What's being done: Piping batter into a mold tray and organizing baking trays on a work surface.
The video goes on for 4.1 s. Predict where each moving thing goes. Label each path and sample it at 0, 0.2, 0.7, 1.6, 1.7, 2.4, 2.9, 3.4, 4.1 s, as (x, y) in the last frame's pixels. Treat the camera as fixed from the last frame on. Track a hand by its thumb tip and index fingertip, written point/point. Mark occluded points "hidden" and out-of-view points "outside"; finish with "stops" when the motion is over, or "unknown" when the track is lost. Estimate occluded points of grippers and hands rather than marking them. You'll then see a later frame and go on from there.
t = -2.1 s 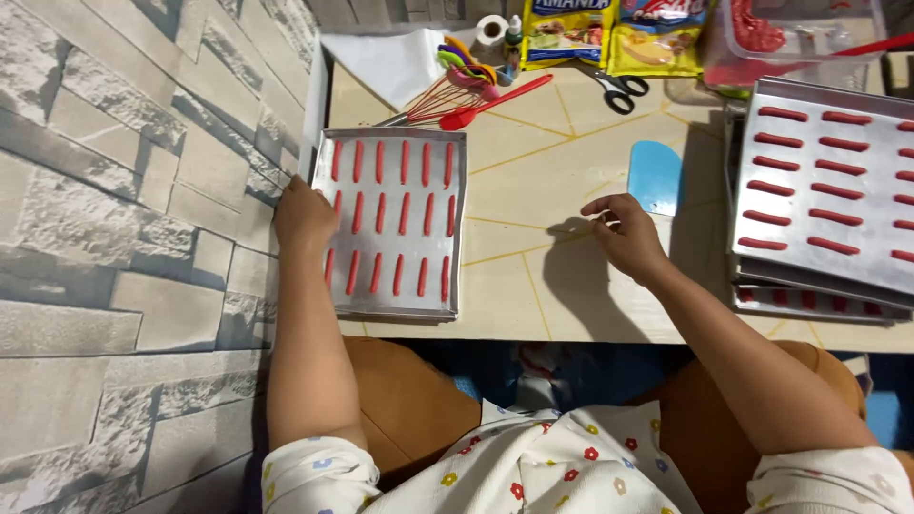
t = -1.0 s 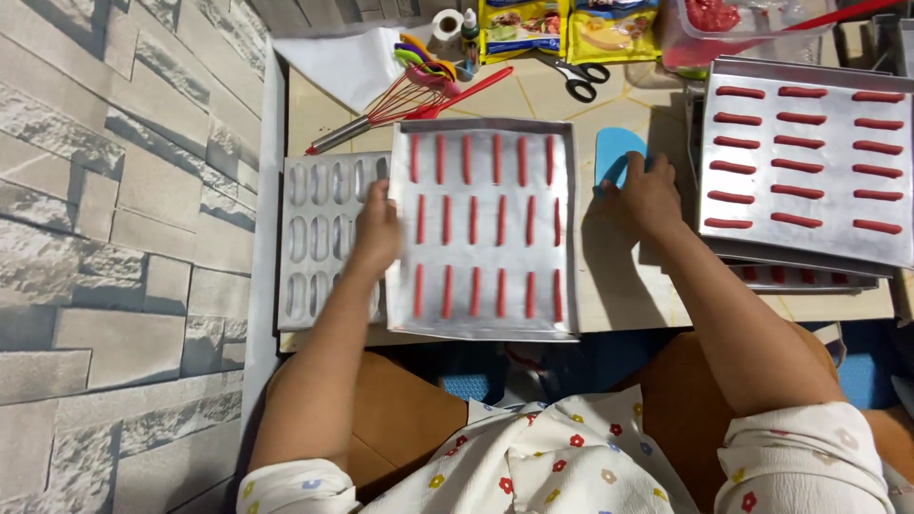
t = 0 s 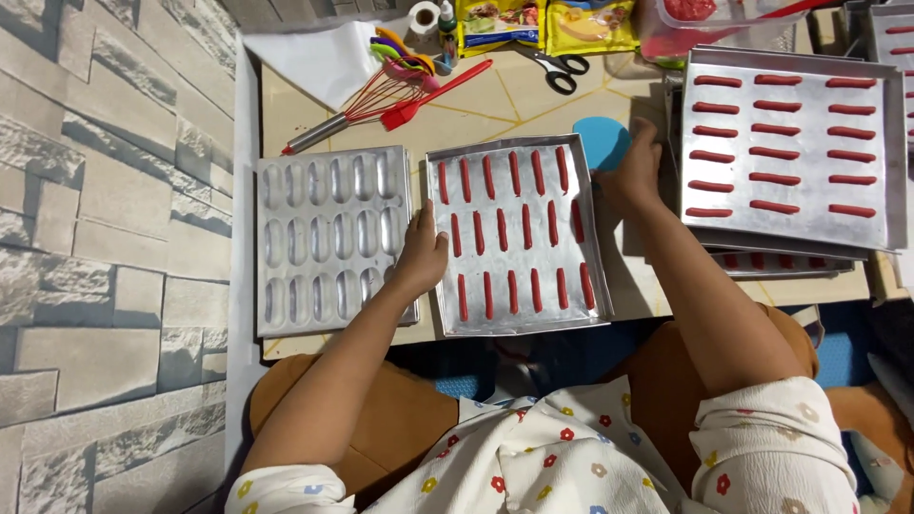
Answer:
blue plastic dough scraper: (601, 143) (609, 133) (577, 116) (543, 162) (542, 170) (540, 185) stops
left hand: (441, 233)/(428, 203) (449, 230)/(454, 200) (442, 418)/(493, 447) (452, 256)/(458, 226) (434, 222)/(431, 195) (429, 224)/(419, 197) (428, 226)/(421, 203) (427, 228)/(423, 204) (433, 229)/(429, 205)
right hand: (594, 172)/(641, 123) (615, 152)/(650, 103) (609, 137)/(605, 119) (576, 172)/(566, 165) (574, 178)/(565, 170) (570, 186)/(559, 183) (569, 184)/(561, 184) (566, 177)/(562, 179) (572, 187)/(556, 177)

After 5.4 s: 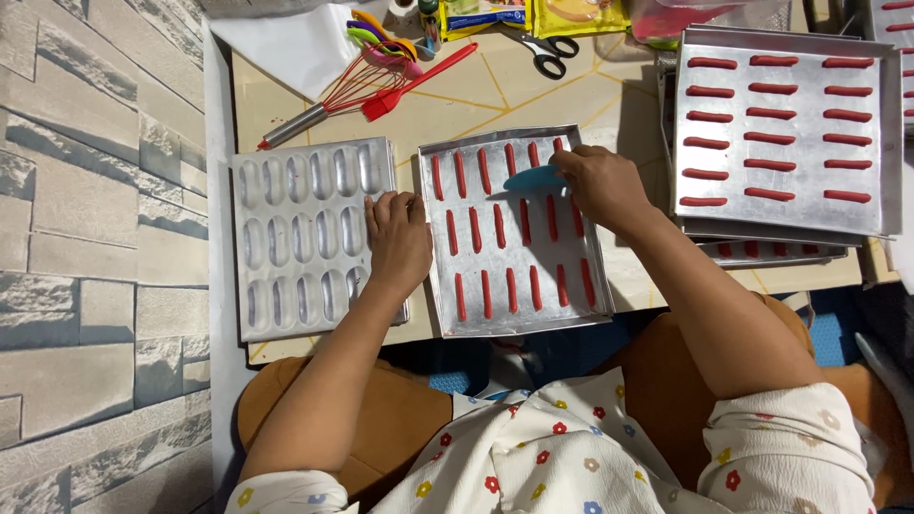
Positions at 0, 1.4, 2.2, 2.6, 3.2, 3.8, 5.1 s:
metal baking tray with red batter strips: (513, 231) (525, 240) (538, 253) (540, 253) (540, 253) (540, 253) (516, 233)
blue plastic dough scraper: (537, 178) (514, 193) (499, 205) (496, 210) (486, 213) (485, 218) (522, 197)
left hand: (425, 224)/(420, 200) (437, 235)/(432, 209) (450, 244)/(446, 216) (452, 245)/(446, 218) (453, 244)/(447, 216) (453, 244)/(447, 221) (427, 230)/(433, 206)
right hand: (570, 171)/(552, 160) (547, 188)/(532, 187) (533, 199)/(519, 199) (530, 204)/(516, 203) (515, 203)/(505, 205) (522, 208)/(506, 209) (558, 192)/(548, 195)

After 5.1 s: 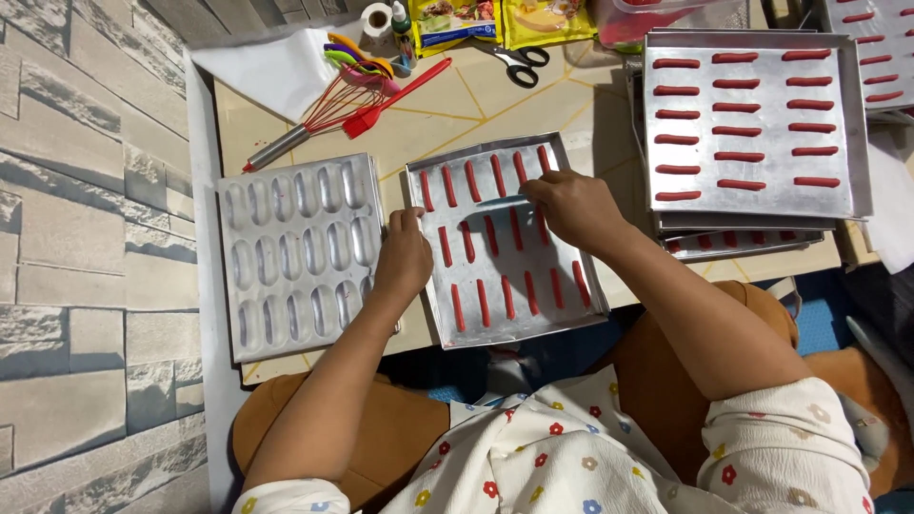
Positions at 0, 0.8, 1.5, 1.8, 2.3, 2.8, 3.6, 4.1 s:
metal baking tray with red batter strips: (503, 238) (502, 239) (493, 231) (492, 230) (489, 227) (479, 213) stops
blue plastic dough scraper: (506, 203) (507, 205) (508, 188) (517, 188) (514, 184) (515, 218) (518, 217) (496, 217)
left hand: (416, 240)/(419, 216) (418, 241)/(418, 215) (409, 245)/(406, 213) (409, 243)/(405, 212) (406, 241)/(402, 210) (395, 230)/(381, 189) (403, 230)/(381, 191) (407, 231)/(390, 196)
right hand: (540, 196)/(530, 199) (538, 198)/(527, 196) (544, 177)/(534, 179) (545, 179)/(534, 180) (544, 181)/(536, 181) (543, 206)/(529, 203) (546, 204)/(528, 196) (527, 203)/(506, 196)

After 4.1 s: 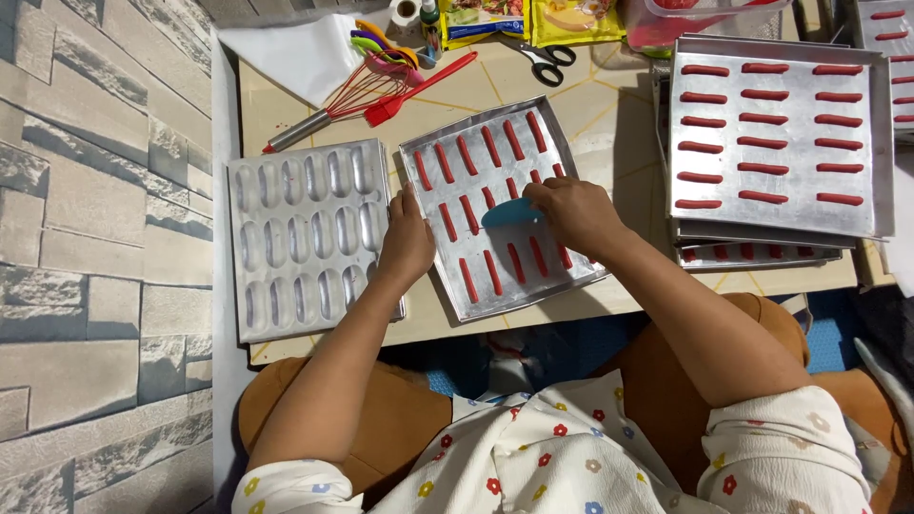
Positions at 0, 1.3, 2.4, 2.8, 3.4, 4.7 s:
blue plastic dough scraper: (513, 214) (489, 230) (485, 247) (512, 222) (518, 233) (533, 227)
left hand: (422, 223)/(407, 188) (435, 227)/(419, 188) (433, 226)/(418, 186) (421, 221)/(406, 180) (412, 217)/(396, 177) (407, 217)/(388, 174)
right hand: (545, 203)/(524, 194) (514, 216)/(498, 211) (523, 238)/(503, 241) (547, 211)/(535, 214) (555, 226)/(540, 226) (566, 221)/(555, 220)

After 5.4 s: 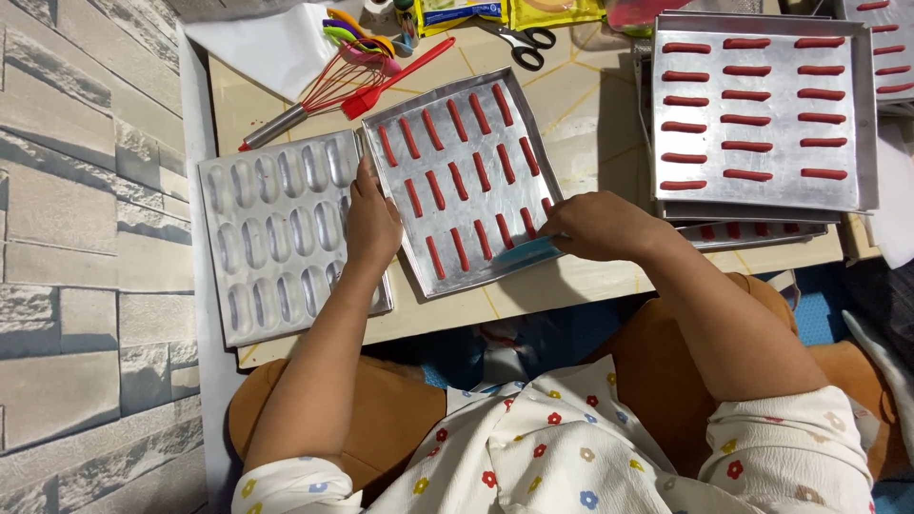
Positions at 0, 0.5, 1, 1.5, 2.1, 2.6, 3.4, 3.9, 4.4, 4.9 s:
metal baking tray with red batter strips: (468, 181) (469, 180) (471, 178) (472, 176) (468, 177) (472, 179) (473, 181) (492, 216) (494, 218) (496, 228)
blue plastic dough scraper: (524, 251) (524, 246) (524, 240) (508, 246) (478, 263) (467, 275) (486, 211) (544, 134) (518, 174) (534, 136)
left hand: (386, 203)/(363, 160) (387, 204)/(366, 160) (391, 207)/(366, 165) (389, 211)/(377, 192) (388, 214)/(377, 195) (393, 216)/(381, 195) (394, 216)/(383, 196) (404, 233)/(396, 210) (406, 235)/(399, 207) (405, 242)/(401, 208)
right hand: (558, 241)/(551, 239) (558, 234)/(549, 233) (558, 231)/(548, 228) (541, 238)/(534, 235) (509, 255)/(497, 251) (493, 267)/(482, 265) (513, 223)/(506, 206) (569, 149)/(565, 134) (548, 172)/(536, 158) (568, 140)/(560, 130)

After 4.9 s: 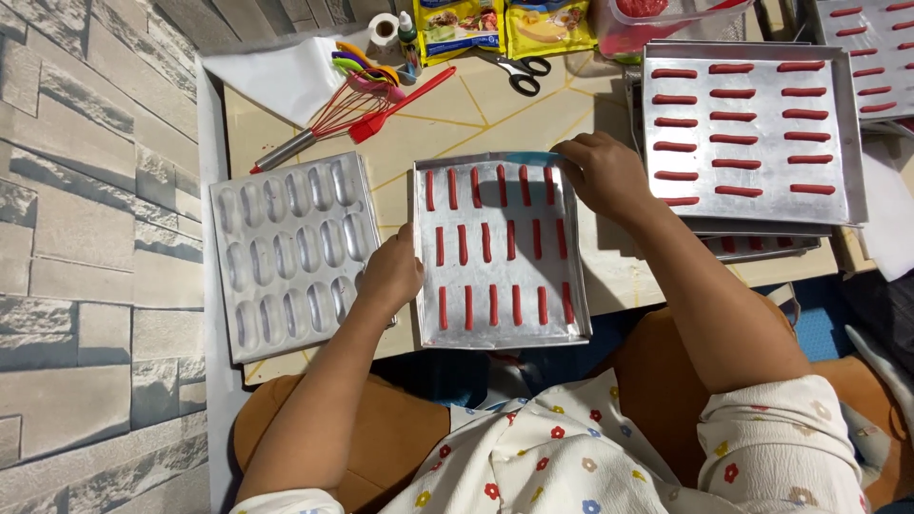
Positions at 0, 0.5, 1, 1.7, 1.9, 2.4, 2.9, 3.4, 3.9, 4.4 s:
metal baking tray with red batter strips: (498, 248) (503, 263) (504, 264) (505, 266) (505, 266) (515, 275) (516, 275) (521, 280) (523, 280) (530, 286)
blue plastic dough scraper: (533, 158) (522, 170) (520, 172) (517, 176) (517, 177) (500, 183) (496, 183) (485, 191) stops
left hand: (409, 264)/(405, 231) (414, 265)/(407, 227) (414, 251)/(411, 216) (415, 254)/(413, 220) (414, 254)/(415, 222) (425, 262)/(425, 228) (426, 263)/(426, 229) (432, 266)/(433, 232) (433, 266)/(433, 233) (442, 269)/(443, 236)
right hand: (566, 162)/(558, 152) (554, 170)/(543, 164) (550, 179)/(539, 174) (551, 181)/(543, 177) (550, 178)/(543, 175) (531, 182)/(524, 182) (531, 187)/(522, 187) (522, 190)/(512, 190) (521, 189)/(508, 187) (512, 188)/(503, 184)

